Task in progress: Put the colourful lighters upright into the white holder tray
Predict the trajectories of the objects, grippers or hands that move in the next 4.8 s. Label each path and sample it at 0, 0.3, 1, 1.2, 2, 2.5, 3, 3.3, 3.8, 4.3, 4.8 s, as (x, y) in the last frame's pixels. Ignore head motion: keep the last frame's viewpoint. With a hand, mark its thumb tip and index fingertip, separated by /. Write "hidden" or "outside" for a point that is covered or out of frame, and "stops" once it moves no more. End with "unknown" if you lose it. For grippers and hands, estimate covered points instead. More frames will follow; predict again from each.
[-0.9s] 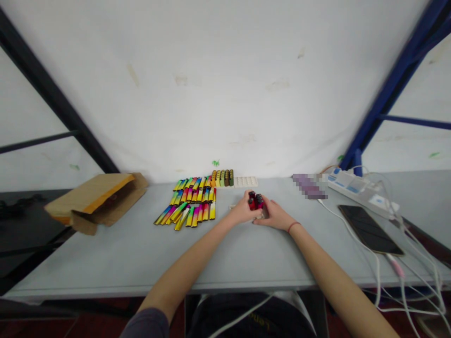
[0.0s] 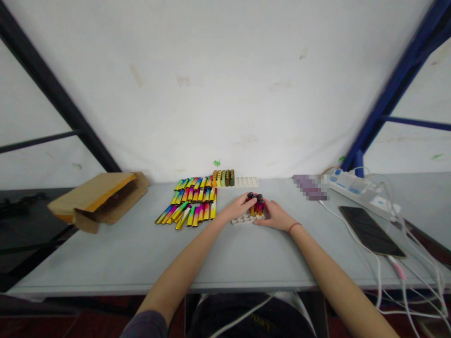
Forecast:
pink and gold lighter: (251, 201) (247, 200) (245, 194) (245, 194) (245, 194) (245, 194) (244, 193) (243, 190) (192, 196) (194, 200) hidden
left hand: (257, 200)/(259, 198) (255, 202)/(256, 198) (228, 192)/(223, 186) (227, 195)/(223, 187) (226, 197)/(223, 194) (221, 202)/(222, 204) (250, 196)/(248, 196) (242, 194)/(242, 184) (197, 198)/(198, 198) (197, 204)/(197, 204) (195, 221)/(195, 207)
right hand: (254, 223)/(254, 202) (254, 222)/(254, 203) (254, 222)/(255, 206) (254, 222)/(256, 206) (254, 222)/(256, 207) (254, 222)/(256, 206) (254, 222)/(256, 207) (254, 222)/(256, 208) stops

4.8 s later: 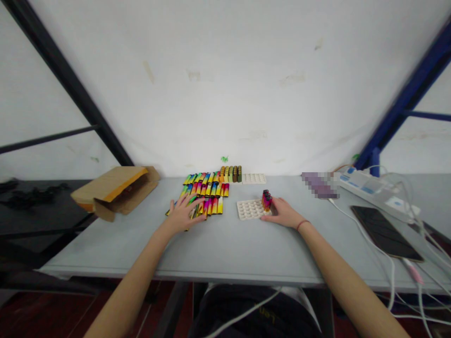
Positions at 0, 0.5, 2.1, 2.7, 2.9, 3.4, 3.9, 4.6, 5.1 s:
white holder tray: (254, 208) (254, 208) (253, 210) (254, 210) (254, 210) (254, 210) (254, 210) (254, 210) (272, 198)
left hand: (204, 214)/(204, 201) (213, 208)/(213, 197) (203, 198)/(200, 197) (200, 202)/(195, 196) (201, 203)/(199, 199) (201, 203)/(201, 200) (202, 205)/(202, 202) (199, 205)/(203, 202) (212, 212)/(212, 201)
right hand: (262, 217)/(265, 206) (262, 217)/(265, 207) (260, 220)/(261, 195) (260, 220)/(261, 195) (261, 220)/(261, 195) (261, 219)/(261, 196) (260, 219)/(261, 196) (261, 219)/(261, 197) (275, 206)/(275, 198)

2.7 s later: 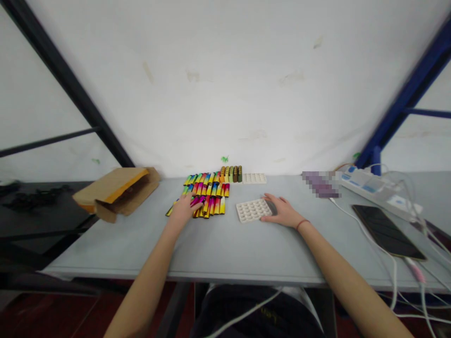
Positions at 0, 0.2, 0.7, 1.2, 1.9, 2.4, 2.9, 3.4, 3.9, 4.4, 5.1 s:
white holder tray: (254, 210) (254, 210) (254, 210) (254, 210) (255, 209) (272, 198) (280, 181) (278, 178) (277, 177) (277, 177) (281, 182)
left hand: (200, 202)/(195, 196) (202, 203)/(199, 199) (201, 203)/(201, 200) (203, 205)/(203, 202) (200, 206)/(203, 203) (213, 212)/(212, 201) (212, 214)/(216, 205) (245, 217)/(248, 208) (259, 207)/(259, 198) (259, 211)/(260, 202) (259, 212)/(260, 203)
right hand: (261, 219)/(262, 195) (261, 219)/(262, 194) (261, 219)/(261, 195) (261, 219)/(262, 195) (261, 218)/(261, 196) (276, 206)/(275, 197) (285, 187)/(284, 182) (281, 182)/(290, 176) (265, 200)/(264, 194) (265, 199)/(265, 194) unknown

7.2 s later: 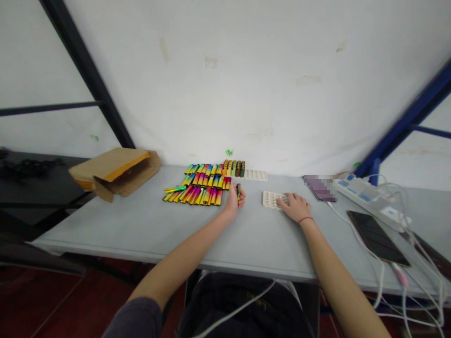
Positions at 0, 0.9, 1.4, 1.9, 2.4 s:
iridescent gold lighter: (239, 193) (240, 196) (241, 196) (243, 190) (276, 193)
left hand: (238, 182)/(241, 192) (241, 186)/(243, 191) (242, 186)/(243, 191) (247, 184)/(245, 185) (278, 191)/(279, 187)
right hand: (278, 199)/(284, 196) (278, 199)/(283, 195) (278, 199)/(282, 196) (281, 212)/(283, 198) (269, 214)/(271, 196)

